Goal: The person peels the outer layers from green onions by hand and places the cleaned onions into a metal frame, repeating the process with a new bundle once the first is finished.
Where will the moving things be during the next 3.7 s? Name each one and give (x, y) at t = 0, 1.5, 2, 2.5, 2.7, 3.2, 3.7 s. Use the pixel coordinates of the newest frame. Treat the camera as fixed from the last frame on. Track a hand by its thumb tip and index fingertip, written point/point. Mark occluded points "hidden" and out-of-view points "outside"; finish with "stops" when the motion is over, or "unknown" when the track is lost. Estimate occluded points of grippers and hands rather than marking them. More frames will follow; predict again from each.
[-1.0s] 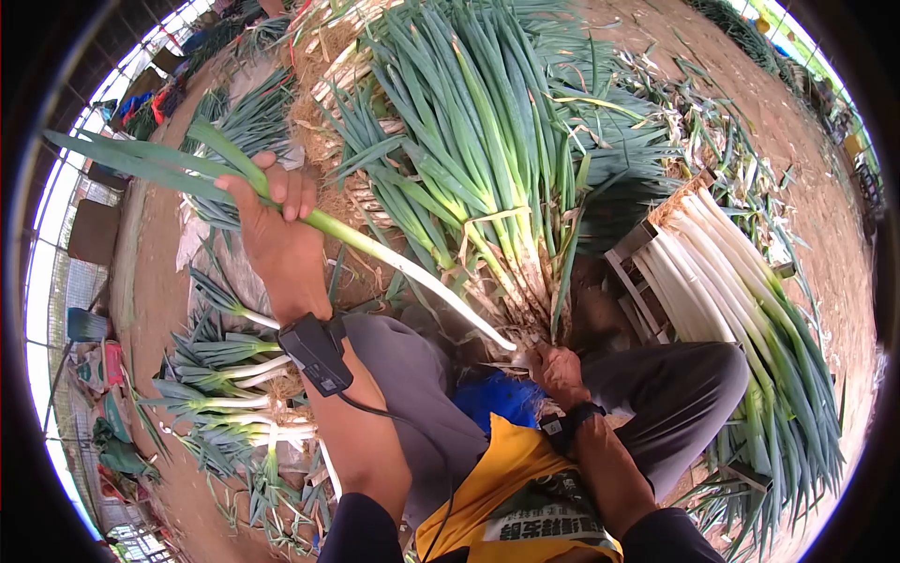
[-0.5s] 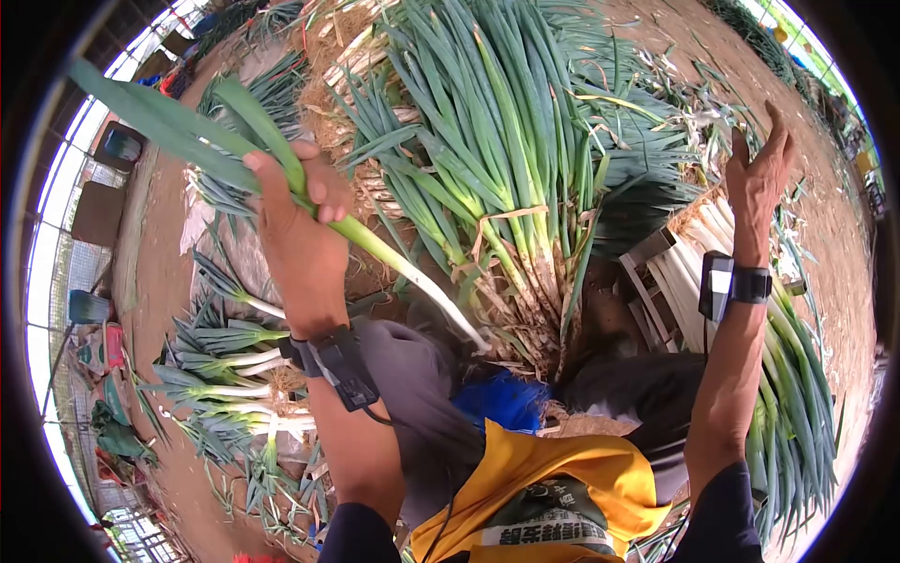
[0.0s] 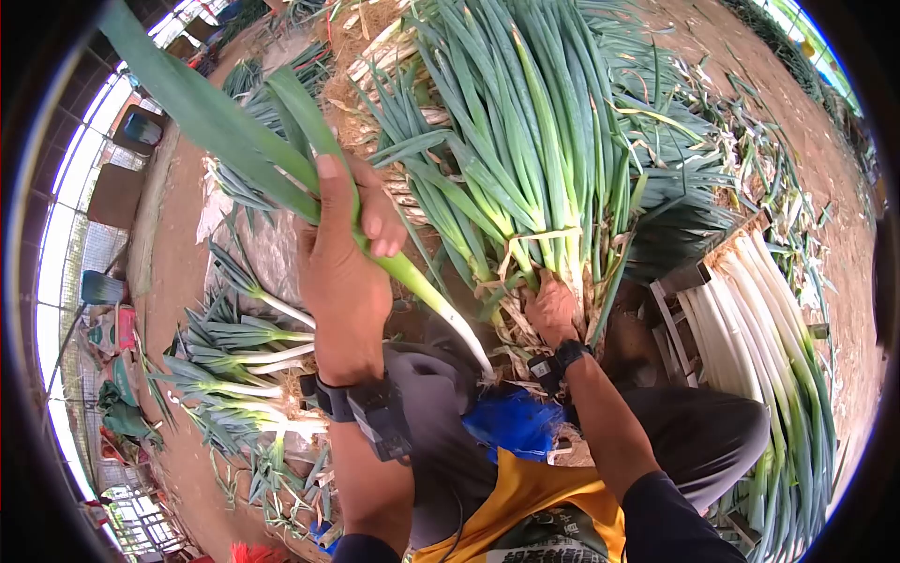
peeled green onion with white stem: (366, 239) (422, 232) (447, 235) (422, 229) (439, 225) (459, 232) (482, 235)
green onion with dirty outer layers: (550, 239) (509, 254) (525, 262) (497, 246) (506, 244) (512, 238) (539, 249)
left hand: (321, 159)/(366, 178) (488, 212)/(493, 195) (505, 212)/(505, 199) (488, 193)/(478, 180) (501, 198)/(492, 185) (522, 215)/(508, 202) (548, 227)/(540, 218)
right hand: (529, 293)/(540, 273) (512, 305)/(520, 271) (531, 342)/(540, 320) (524, 339)/(552, 294) (503, 323)/(542, 283) (520, 320)/(527, 317) (545, 308)/(562, 273)

